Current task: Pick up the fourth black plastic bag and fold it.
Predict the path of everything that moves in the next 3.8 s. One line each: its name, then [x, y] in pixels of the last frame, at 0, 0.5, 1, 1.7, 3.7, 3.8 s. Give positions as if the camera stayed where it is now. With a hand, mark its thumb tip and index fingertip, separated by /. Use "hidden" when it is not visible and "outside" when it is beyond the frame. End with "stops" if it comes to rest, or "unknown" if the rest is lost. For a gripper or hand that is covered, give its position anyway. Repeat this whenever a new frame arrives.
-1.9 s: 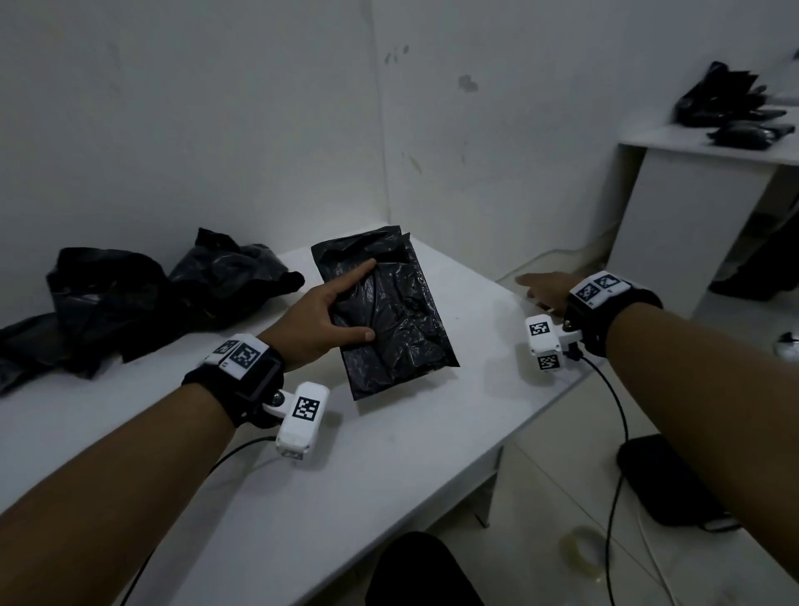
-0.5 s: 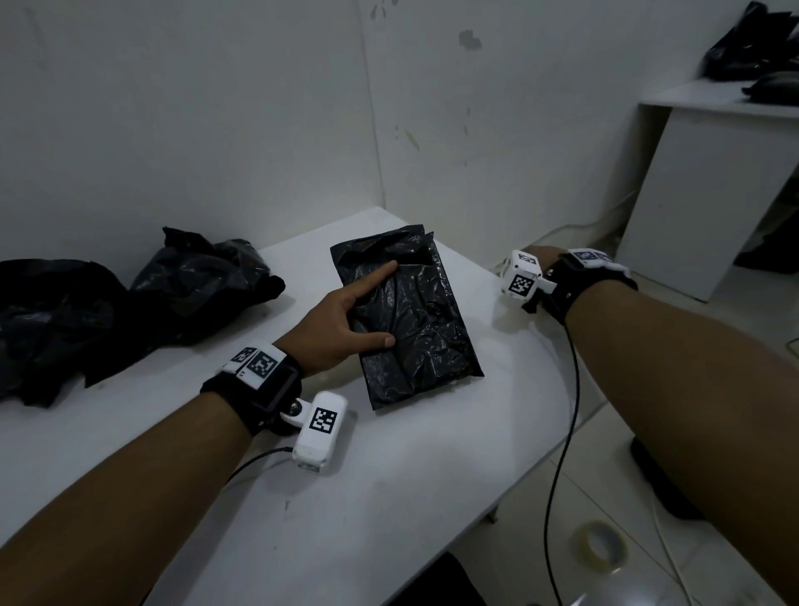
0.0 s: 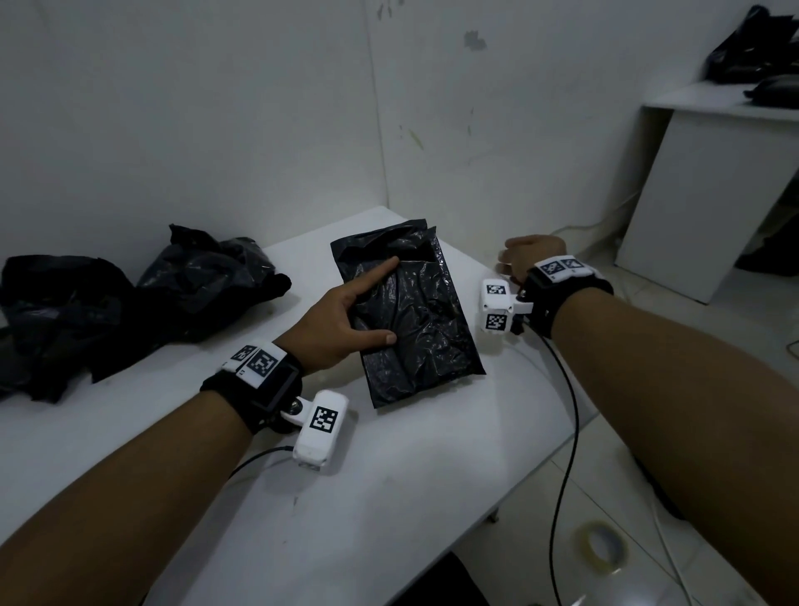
folded black plastic bag: [408, 312] [405, 309] [394, 311] [384, 311] [438, 298] [438, 298]
left hand: [391, 339]/[392, 264] [388, 335]/[386, 261] [378, 338]/[377, 262] [370, 337]/[367, 260] [422, 322]/[423, 250] [421, 323]/[422, 249]
right hand: [501, 267]/[500, 255] [496, 265]/[495, 246] [488, 256]/[486, 234] [511, 261]/[509, 238] unknown

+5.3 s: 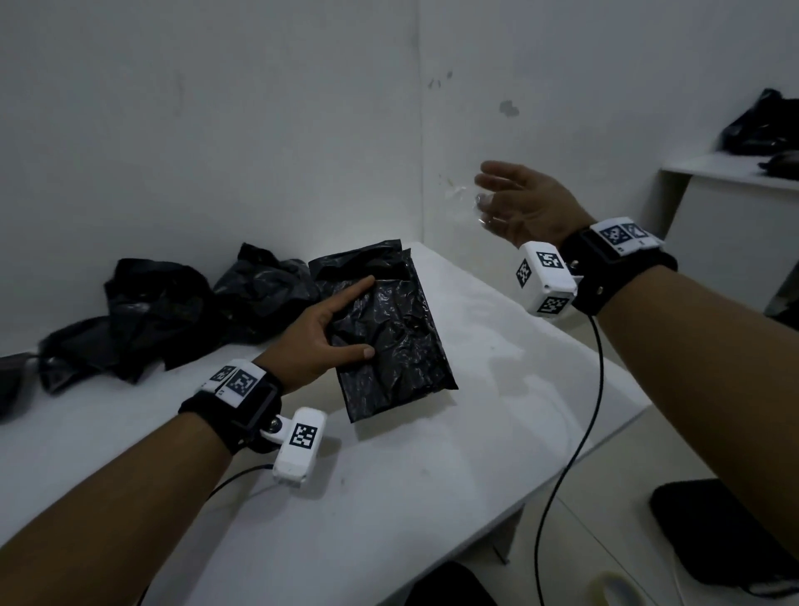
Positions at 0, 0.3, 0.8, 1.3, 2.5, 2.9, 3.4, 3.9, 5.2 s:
folded black plastic bag: [385, 331] [321, 350] [225, 401] [195, 440] [160, 469] stops
strip of clear tape: [467, 202] [368, 239] [233, 296] [159, 318] [107, 322] [111, 330] [121, 338] [122, 367] [143, 341]
left hand: [374, 353]/[370, 280] [313, 372]/[307, 296] [221, 413]/[206, 327] [187, 452]/[181, 382] [101, 357]/[104, 359] [107, 364]/[107, 364] [114, 359]/[110, 363] [91, 366]/[86, 372] [64, 417]/[71, 361]
right hand: [481, 203]/[481, 171] [385, 226]/[376, 183] [244, 268]/[232, 213] [192, 311]/[152, 257] [126, 375]/[152, 324] [147, 367]/[143, 376] [150, 389]/[146, 380] [160, 377]/[160, 351] [207, 264]/[200, 239]

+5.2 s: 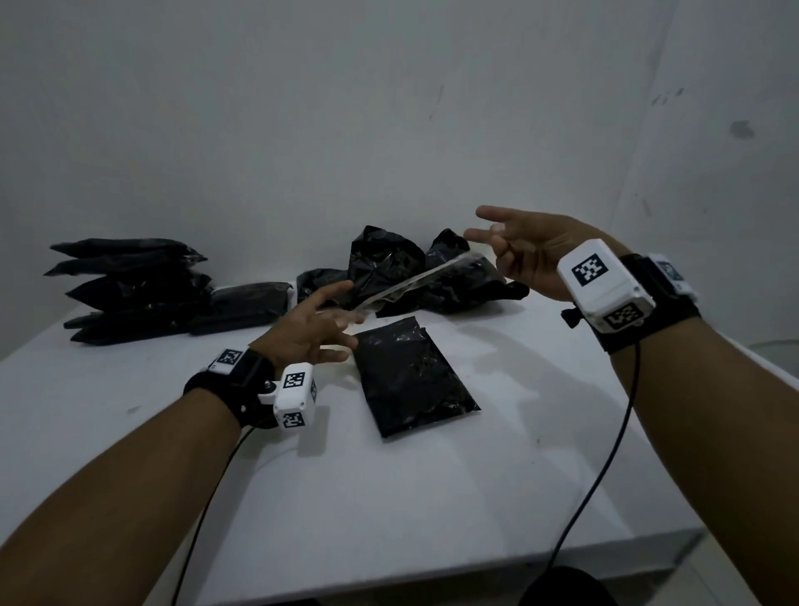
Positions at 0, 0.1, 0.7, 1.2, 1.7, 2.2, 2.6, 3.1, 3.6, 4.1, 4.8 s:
strip of clear tape: [415, 281] [413, 282] [408, 253] [413, 273] [436, 303] [440, 291] [436, 296] [453, 294] [451, 308] [443, 293] [448, 323]
left hand: [350, 324]/[353, 288] [349, 319]/[354, 291] [379, 307]/[383, 286] [360, 318]/[357, 289] [354, 326]/[370, 296] [383, 335]/[381, 328] [364, 320]/[360, 318] [379, 276]/[378, 277] [393, 271]/[395, 270] [368, 245]/[345, 244] [401, 275]/[403, 280]
right hand: [491, 229]/[478, 211] [495, 218]/[486, 204] [475, 224]/[474, 212] [484, 229]/[482, 217] [489, 233]/[488, 225] [501, 214]/[503, 212] [515, 257]/[518, 252] [506, 265]/[521, 329] [428, 291]/[419, 279] [426, 257]/[428, 264] [415, 270]/[406, 273]

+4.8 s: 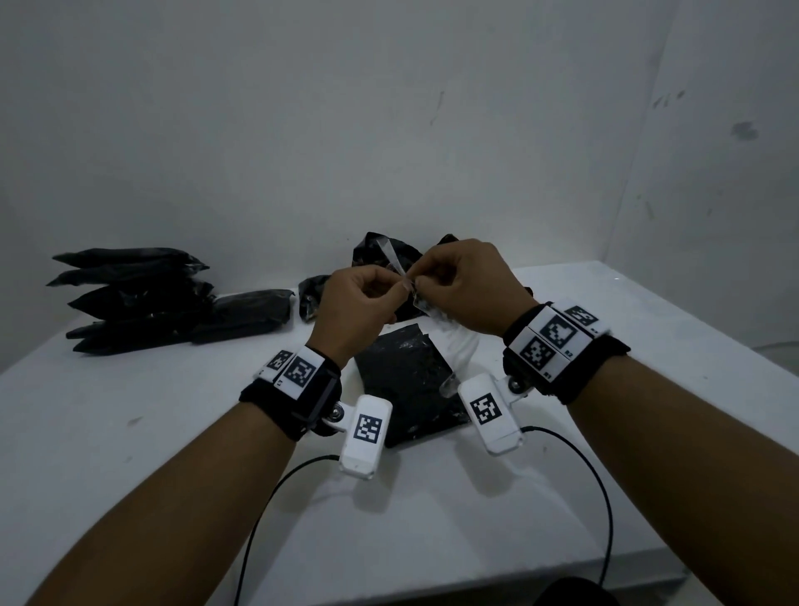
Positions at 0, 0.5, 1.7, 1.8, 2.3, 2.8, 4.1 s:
strip of clear tape: [452, 331] [458, 328] [456, 345] [457, 347] [460, 355] [455, 348] [452, 345]
left hand: [403, 283]/[405, 288] [390, 286]/[399, 298] [431, 306]/[415, 308] [437, 311]/[416, 308] [421, 302]/[405, 327] [382, 292]/[375, 312] [396, 303]/[380, 279]
right hand: [418, 277]/[409, 281] [439, 271]/[433, 279] [432, 288]/[427, 292] [426, 291]/[424, 294] [423, 292]/[426, 296] [434, 308]/[426, 313] [446, 268]/[426, 298]

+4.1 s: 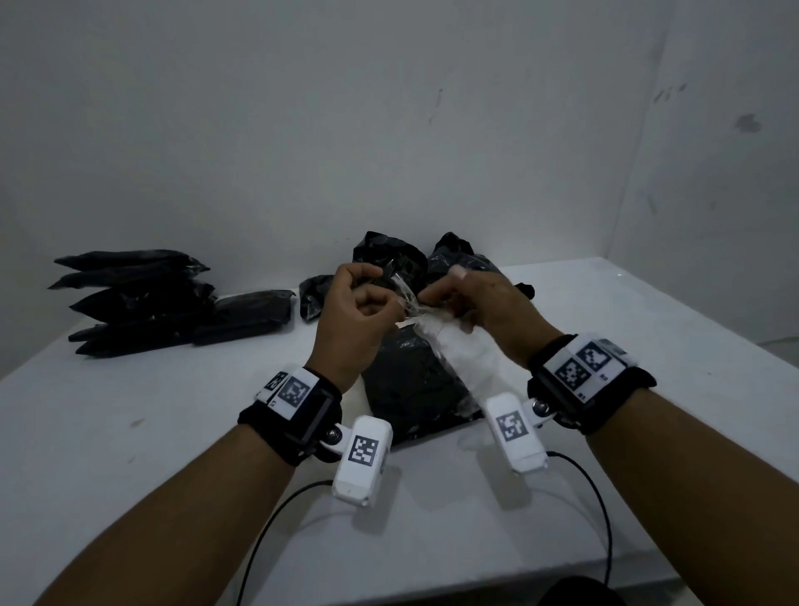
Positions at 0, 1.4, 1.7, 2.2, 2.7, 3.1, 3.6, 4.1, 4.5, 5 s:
strip of clear tape: [452, 344] [441, 353] [410, 339] [413, 349] [424, 343] [426, 341] [432, 347] [436, 344] [436, 341] [418, 326]
left hand: [396, 302]/[378, 278] [408, 304]/[412, 309] [360, 292]/[361, 295] [375, 293]/[380, 298] [395, 290]/[396, 297] [401, 283]/[403, 274] [391, 281]/[398, 289] [405, 271]/[398, 265] [398, 268]/[393, 271] [376, 255]/[383, 265]
right hand: [445, 267]/[425, 297] [430, 296]/[429, 303] [439, 287]/[436, 292] [402, 289]/[408, 284] [411, 279]/[409, 273] [427, 266]/[429, 270] [403, 278]/[415, 251] [411, 282]/[417, 251] [410, 281]/[417, 245] [414, 250]/[415, 244]

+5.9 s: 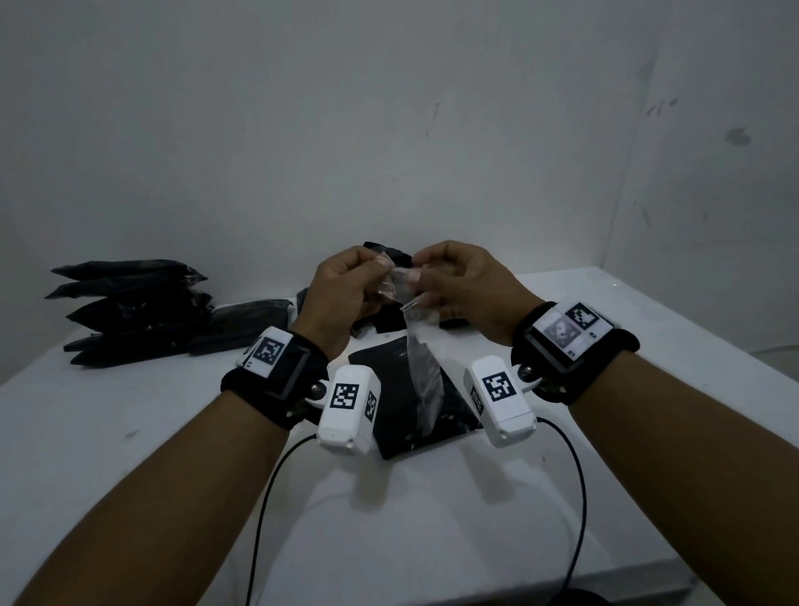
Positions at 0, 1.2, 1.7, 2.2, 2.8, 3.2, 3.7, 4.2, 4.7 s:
folded black plastic bag: [411, 399] [407, 393] [413, 403] [413, 403] [423, 385] [376, 356] [380, 363] [386, 367] [386, 377]
strip of clear tape: [421, 344] [395, 317] [392, 327] [452, 325] [474, 322] [446, 297] [485, 272] [460, 292] [448, 294]
left hand: [387, 265]/[388, 272] [335, 231]/[339, 237] [366, 234]/[365, 241] [389, 305]/[396, 309] [385, 362]/[382, 356] [328, 360]/[333, 348] [336, 343]/[341, 344] [358, 318]/[364, 328] [354, 351]/[329, 318]
right hand: [410, 275]/[416, 267] [414, 336]/[427, 342] [418, 307]/[413, 309] [431, 300]/[444, 296] [460, 279]/[447, 266] [493, 243]/[501, 250] [490, 233]/[513, 234] [459, 260]/[459, 237] [445, 257]/[452, 256]

